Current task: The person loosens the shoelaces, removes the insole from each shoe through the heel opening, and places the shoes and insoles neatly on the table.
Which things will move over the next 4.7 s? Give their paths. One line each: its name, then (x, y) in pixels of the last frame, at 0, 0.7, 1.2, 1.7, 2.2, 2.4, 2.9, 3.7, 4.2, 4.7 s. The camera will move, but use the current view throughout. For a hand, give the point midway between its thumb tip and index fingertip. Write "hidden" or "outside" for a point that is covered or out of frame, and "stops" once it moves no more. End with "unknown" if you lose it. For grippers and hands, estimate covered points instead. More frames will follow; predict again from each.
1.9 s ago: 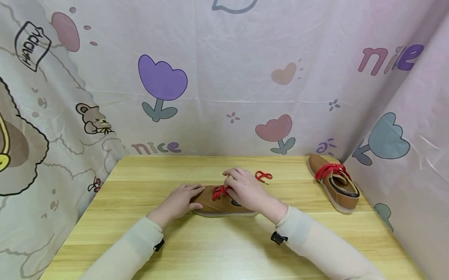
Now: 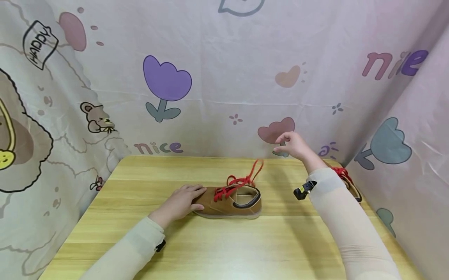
right hand: (272, 147) (259, 162) (249, 178) (245, 186) (243, 187) (244, 187) (248, 182) (264, 148) (273, 142) (267, 150)

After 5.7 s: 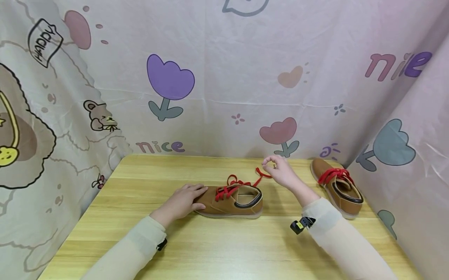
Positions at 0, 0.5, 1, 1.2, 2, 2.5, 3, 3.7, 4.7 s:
left hand: (202, 199) (202, 199) (202, 199) (202, 198) (202, 196) (202, 192) (196, 192) (199, 186) (204, 178)
right hand: (260, 166) (254, 178) (252, 188) (252, 189) (253, 192) (253, 196) (249, 191) (250, 197) (248, 200)

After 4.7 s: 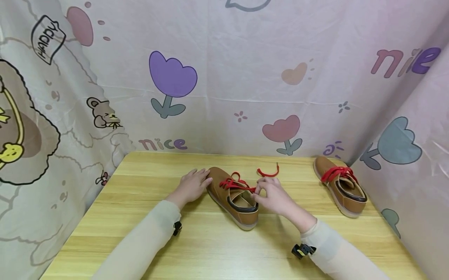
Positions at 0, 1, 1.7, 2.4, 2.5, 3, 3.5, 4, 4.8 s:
left hand: (206, 176) (211, 185) (216, 179) (221, 187) (221, 187) (220, 184) (223, 184) (216, 188) (211, 189)
right hand: (251, 198) (246, 195) (243, 196) (240, 192) (240, 193) (240, 189) (236, 185) (245, 184) (250, 184)

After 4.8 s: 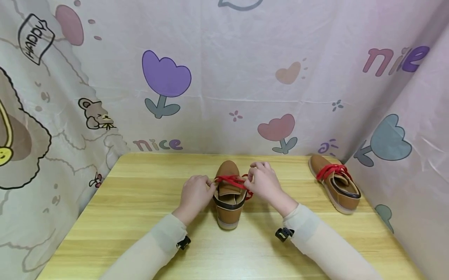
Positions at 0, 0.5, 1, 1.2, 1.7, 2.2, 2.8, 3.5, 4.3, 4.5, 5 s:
left hand: (207, 189) (216, 183) (208, 179) (206, 180) (205, 181) (214, 182) (213, 178) (216, 171) (213, 178) (213, 182) (214, 173)
right hand: (246, 184) (236, 181) (242, 181) (244, 181) (244, 182) (240, 181) (238, 183) (238, 200) (247, 198) (251, 194) (251, 195)

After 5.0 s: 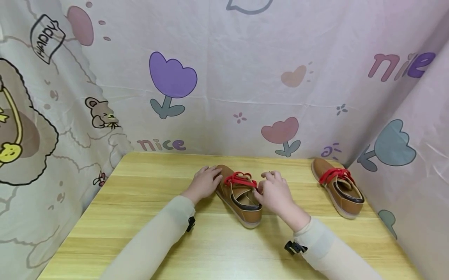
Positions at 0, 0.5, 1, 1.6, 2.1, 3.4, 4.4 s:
left hand: (217, 174) (215, 178) (213, 180) (214, 179) (208, 186) (207, 189) (207, 190)
right hand: (254, 196) (256, 194) (256, 190) (261, 195) (257, 186) (246, 193) (244, 193)

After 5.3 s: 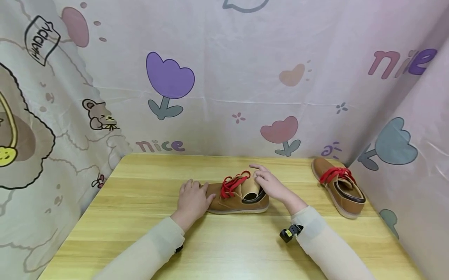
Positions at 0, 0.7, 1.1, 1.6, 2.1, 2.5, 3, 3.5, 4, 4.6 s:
tan insole: (250, 188) (251, 188) (254, 182) (268, 180) (276, 186) (291, 181) (297, 175) (298, 172) (296, 174) (292, 182)
right hand: (251, 182) (245, 183) (254, 175) (270, 173) (285, 181) (298, 176) (303, 172) (304, 171) (307, 173) (298, 184)

